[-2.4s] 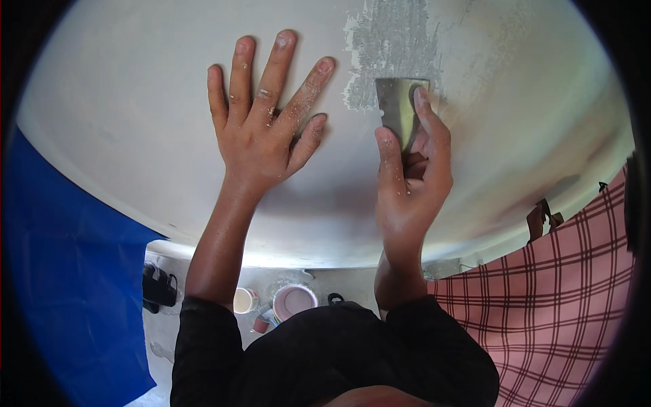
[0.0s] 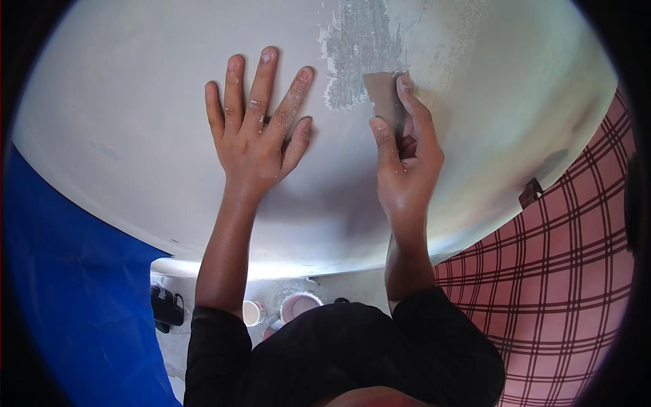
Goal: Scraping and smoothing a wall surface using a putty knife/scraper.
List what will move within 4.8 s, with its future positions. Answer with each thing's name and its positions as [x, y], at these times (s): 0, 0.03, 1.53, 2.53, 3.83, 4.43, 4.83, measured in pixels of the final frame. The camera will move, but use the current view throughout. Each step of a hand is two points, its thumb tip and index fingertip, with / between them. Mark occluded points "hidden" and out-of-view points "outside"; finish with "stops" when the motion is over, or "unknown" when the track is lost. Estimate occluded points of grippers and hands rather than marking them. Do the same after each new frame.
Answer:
metal putty knife with wooden handle: [393, 119] [393, 120] [371, 129] [334, 134] [346, 159] [351, 146] [364, 139]
left hand: [307, 113]/[310, 74] [306, 114]/[308, 75] [296, 110]/[291, 72] [254, 124]/[252, 88] [271, 131]/[263, 92] [273, 125]/[265, 85] [273, 127]/[267, 87]
right hand: [377, 116]/[400, 82] [376, 117]/[399, 83] [352, 125]/[377, 97] [318, 133]/[338, 102] [335, 163]/[355, 133] [335, 147]/[357, 119] [348, 139]/[370, 111]

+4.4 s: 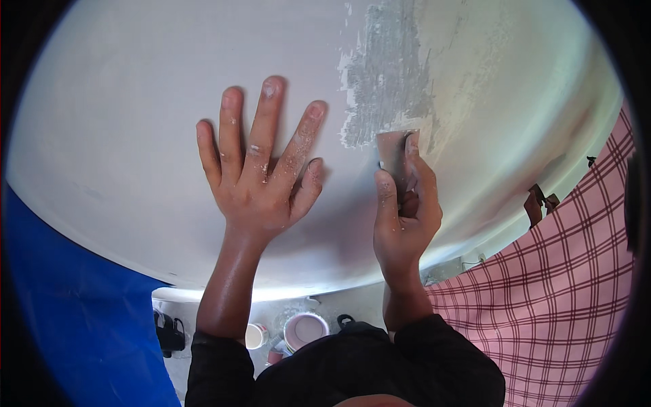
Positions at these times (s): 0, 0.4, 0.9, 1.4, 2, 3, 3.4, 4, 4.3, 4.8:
metal putty knife with wooden handle: [400, 175] [412, 167] [411, 177] [397, 177] [399, 199] [411, 193] [408, 199] [404, 191] [406, 182] [408, 179]
left hand: [319, 153]/[311, 104] [320, 157]/[313, 107] [309, 162]/[302, 109] [279, 176]/[288, 134] [285, 216]/[287, 172] unknown
right hand: [381, 176]/[405, 147] [396, 167]/[417, 137] [394, 174]/[416, 143] [380, 175]/[403, 142] [379, 201]/[400, 161] [396, 192]/[420, 152] [392, 199]/[413, 162] [389, 192]/[408, 158] [392, 181]/[409, 150] [394, 178]/[412, 147]

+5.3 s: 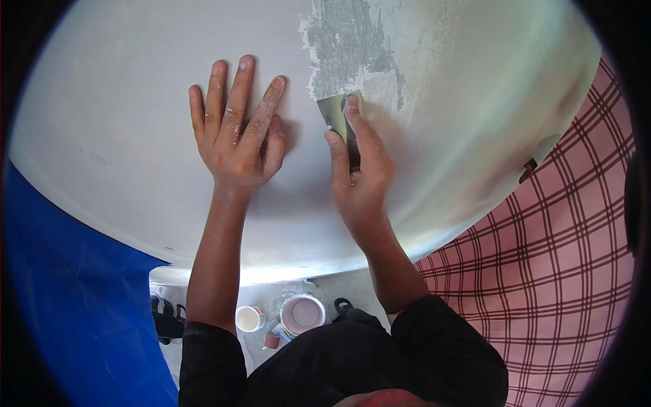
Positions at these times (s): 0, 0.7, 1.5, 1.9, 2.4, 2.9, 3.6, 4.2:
metal putty knife with wooden handle: [347, 136] [345, 142] [401, 150] [397, 113] [362, 130] [358, 125] [351, 124] [352, 120]
left hand: [262, 116]/[283, 81] [263, 120]/[279, 85] [291, 104]/[300, 70] [322, 132]/[320, 97] [313, 148]/[317, 121] [312, 154]/[313, 127] [307, 155]/[312, 130] [306, 152]/[315, 127]
right hand: [334, 135]/[350, 103] [332, 142]/[348, 107] [399, 143]/[405, 127] [397, 112]/[410, 97] [369, 107]/[365, 118] [359, 102]/[351, 113] [353, 100]/[347, 119] [354, 94]/[348, 116]

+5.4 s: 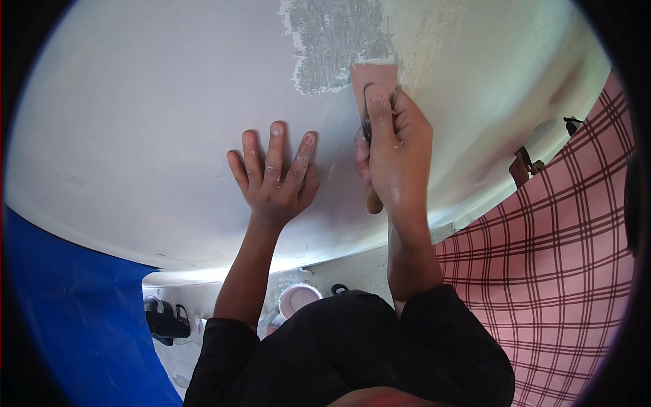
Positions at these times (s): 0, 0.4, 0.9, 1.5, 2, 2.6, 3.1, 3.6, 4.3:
metal putty knife with wooden handle: [372, 124] [394, 99] [377, 131] [383, 131] [396, 118] [397, 109] [401, 112] [343, 133] [326, 114]
left hand: [306, 164]/[310, 134] [321, 150]/[328, 121] [310, 168]/[316, 138] [316, 171]/[321, 140] [320, 158]/[331, 128] [321, 151]/[328, 121] [373, 160]/[375, 123] [335, 101]/[351, 115] [317, 89]/[330, 113]
right hand: [374, 85]/[365, 115] [396, 71]/[385, 97] [375, 94]/[366, 120] [379, 98]/[372, 125] [393, 87]/[384, 110] [396, 80]/[382, 102] [401, 121]/[407, 90] [350, 123]/[355, 113] [334, 103]/[342, 104]

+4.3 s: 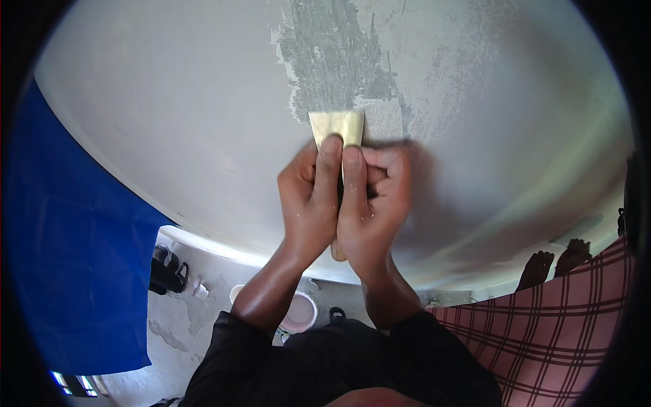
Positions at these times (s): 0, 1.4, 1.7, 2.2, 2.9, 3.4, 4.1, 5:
metal putty knife with wooden handle: [339, 171] [351, 177] [355, 170] [352, 171] [358, 167] [370, 167] [359, 171] [337, 160]
left hand: [332, 141]/[346, 167] [351, 138]/[347, 176] [358, 129]/[354, 170] [351, 125]/[352, 164] [362, 120]/[357, 162] [371, 121]/[372, 160] [358, 124]/[357, 164] [329, 118]/[344, 152]
right hand: [350, 160]/[359, 160] [366, 153]/[370, 156] [370, 145]/[375, 150] [366, 144]/[372, 151] [374, 137]/[379, 142] [383, 135]/[389, 142] [373, 138]/[382, 143] [346, 130]/[355, 134]

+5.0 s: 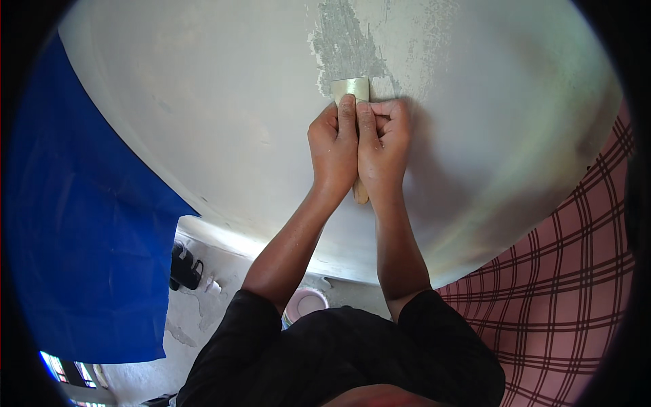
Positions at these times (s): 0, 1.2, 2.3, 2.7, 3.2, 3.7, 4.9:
metal putty knife with wooden handle: [355, 130] [341, 148] [332, 138] [314, 144] [312, 132] [306, 133] [331, 142]
left hand: [348, 98]/[360, 125] [330, 124]/[354, 143] [335, 130]/[346, 150] [318, 139]/[330, 158] [314, 125]/[328, 144] [309, 126]/[321, 145] [336, 134]/[345, 156]
right hand: [361, 107]/[367, 111] [345, 173]/[352, 141] [375, 134]/[406, 111] [359, 141]/[389, 114] [357, 140]/[383, 118] unknown

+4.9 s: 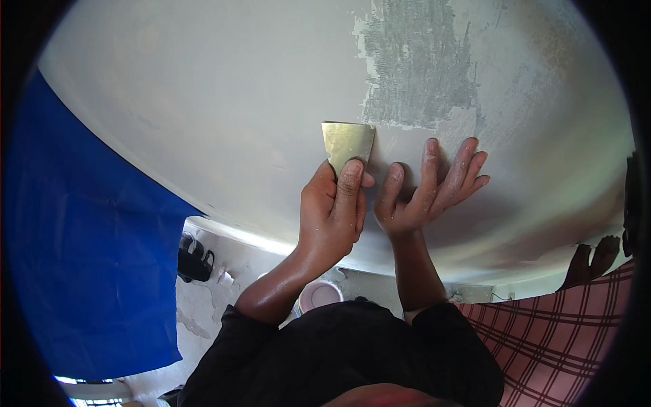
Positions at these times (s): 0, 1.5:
metal putty knife with wooden handle: [347, 168] [382, 154]
left hand: [354, 159]/[365, 184] [386, 149]/[392, 161]
right hand: [395, 168]/[431, 139] [410, 198]/[423, 177]

